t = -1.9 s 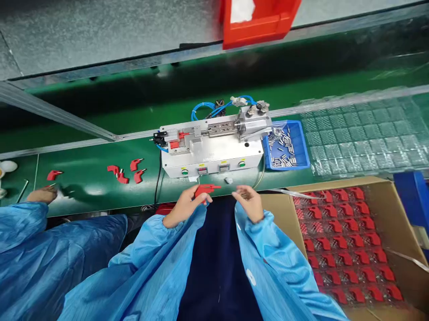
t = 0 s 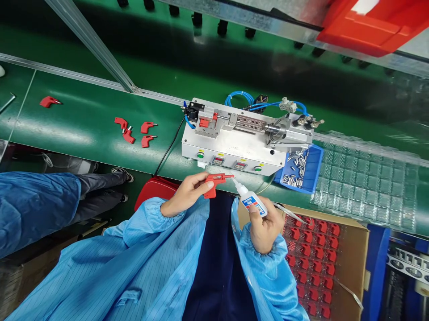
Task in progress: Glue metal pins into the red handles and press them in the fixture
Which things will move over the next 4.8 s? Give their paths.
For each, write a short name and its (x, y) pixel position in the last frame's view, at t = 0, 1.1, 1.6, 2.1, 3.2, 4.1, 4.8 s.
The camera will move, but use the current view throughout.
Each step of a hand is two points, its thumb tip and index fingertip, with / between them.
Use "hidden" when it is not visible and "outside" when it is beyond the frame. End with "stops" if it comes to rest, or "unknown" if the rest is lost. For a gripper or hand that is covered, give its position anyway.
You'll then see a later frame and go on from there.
red plastic handle: (213, 184) (203, 180) (203, 172) (195, 155) (219, 118) (208, 123) (208, 123)
red plastic handle: (206, 122) (206, 122) (206, 122) (206, 122) (244, 129) (238, 145) (238, 145)
small white glue bottle: (251, 202) (236, 182) stops
left hand: (217, 180)/(219, 184) (206, 177)/(201, 172) (202, 168)/(200, 163) (203, 158)/(200, 151) (215, 122)/(216, 115) (215, 138)/(217, 127) (202, 157)/(202, 157)
right hand: (250, 200)/(245, 200) (255, 185)/(254, 178) (310, 160)/(307, 169) (230, 115)/(232, 118) (248, 129)/(246, 128) (258, 156)/(256, 151) (261, 168)/(261, 169)

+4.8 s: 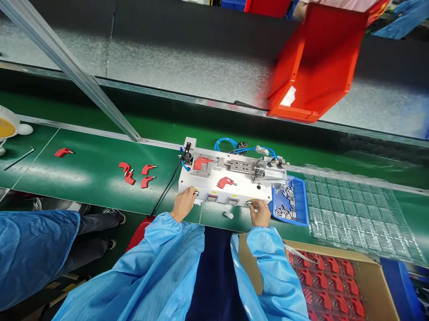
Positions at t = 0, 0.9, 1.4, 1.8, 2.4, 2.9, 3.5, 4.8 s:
red plastic handle: (225, 182) (164, 186) (132, 187) stops
red plastic handle: hidden hidden hidden hidden (211, 235) (195, 224) (202, 224) (195, 219)
small white glue bottle: (228, 215) (228, 215) (228, 215) (228, 215) (228, 215) (231, 215) (240, 237) (224, 218)
right hand: (248, 202)/(249, 203) (253, 250)/(252, 245) unknown

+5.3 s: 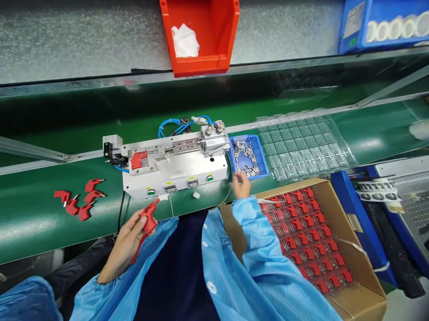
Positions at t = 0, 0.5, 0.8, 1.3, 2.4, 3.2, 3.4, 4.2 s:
red plastic handle: (138, 160) (138, 160) (138, 160) (138, 160) (138, 160) (185, 166) stops
red plastic handle: (148, 220) (150, 225) (139, 224) (127, 212) (131, 209) (144, 149) (143, 150) (137, 160)
small metal pin: hidden hidden (239, 161) (171, 159) hidden hidden hidden hidden
left hand: (147, 215)/(151, 212) (147, 221)/(150, 214) (139, 218)/(143, 212) (137, 207)/(140, 200) (142, 205)/(140, 201) (145, 152)/(146, 148) (148, 159)/(147, 149) (152, 189)/(153, 189)
right hand: (231, 177)/(229, 174) (233, 157)/(236, 157) (233, 158)/(237, 156) (168, 159)/(171, 156) (146, 148)/(142, 149) (186, 165)/(185, 165) (184, 163)/(181, 163) (211, 174)/(213, 172)

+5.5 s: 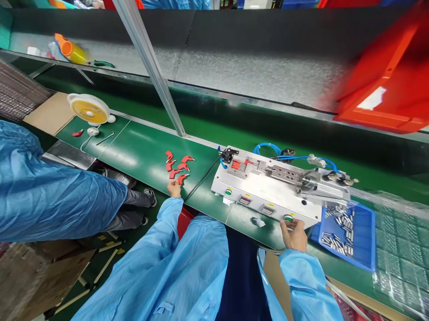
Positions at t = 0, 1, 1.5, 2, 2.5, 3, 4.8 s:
red plastic handle: hidden hidden hidden outside (237, 222) (230, 209) (233, 220)
small white glue bottle: (257, 222) (257, 222) (257, 222) (257, 222) (257, 222) (259, 227) (293, 235)
right hand: (279, 218)/(288, 220) outside outside outside/(369, 317) (278, 239)/(272, 238) (256, 223)/(259, 225) (282, 225)/(279, 221)

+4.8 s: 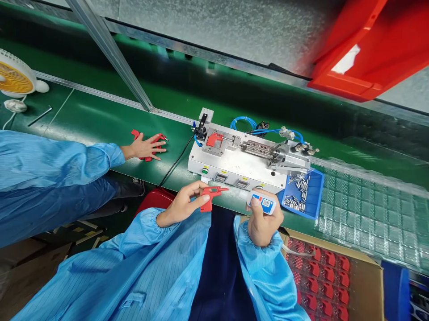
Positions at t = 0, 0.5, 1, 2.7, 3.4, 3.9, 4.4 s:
red plastic handle: (208, 196) (208, 197) (207, 196) (203, 206) (193, 192) (185, 192) (186, 193)
small white glue bottle: (263, 203) (261, 204) (267, 206) (234, 196) stops
small metal pin: hidden hidden hidden (305, 196) (266, 168) (233, 141) (232, 139)
left hand: (212, 194)/(211, 193) (210, 193)/(209, 193) (209, 194)/(208, 193) (207, 202)/(203, 200) (194, 187)/(195, 189) (185, 186)/(187, 187) (187, 189)/(188, 187)
right hand: (254, 195)/(252, 192) (251, 197)/(250, 192) (259, 198)/(257, 193) (300, 194)/(302, 193) (269, 168)/(265, 166) (233, 142)/(232, 142) (233, 142)/(228, 139)

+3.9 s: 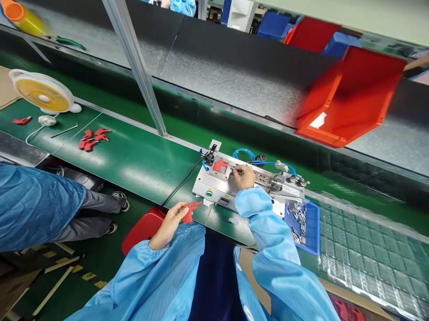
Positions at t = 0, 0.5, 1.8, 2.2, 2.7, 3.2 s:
red plastic handle: (220, 165) (220, 165) (255, 178) (255, 189) (254, 183) (254, 174)
red plastic handle: (189, 212) (190, 213) (199, 182) (226, 164) (222, 166) (220, 165)
left hand: (191, 206)/(191, 207) (192, 209)/(192, 208) (205, 183)/(203, 178) (223, 165)/(224, 163) (221, 168)/(221, 166) (217, 169)/(221, 163)
right hand: (234, 169)/(233, 169) (234, 170)/(229, 166) (256, 178)/(255, 178) (259, 190)/(257, 189) (259, 183)/(258, 182) (261, 183)/(260, 177)

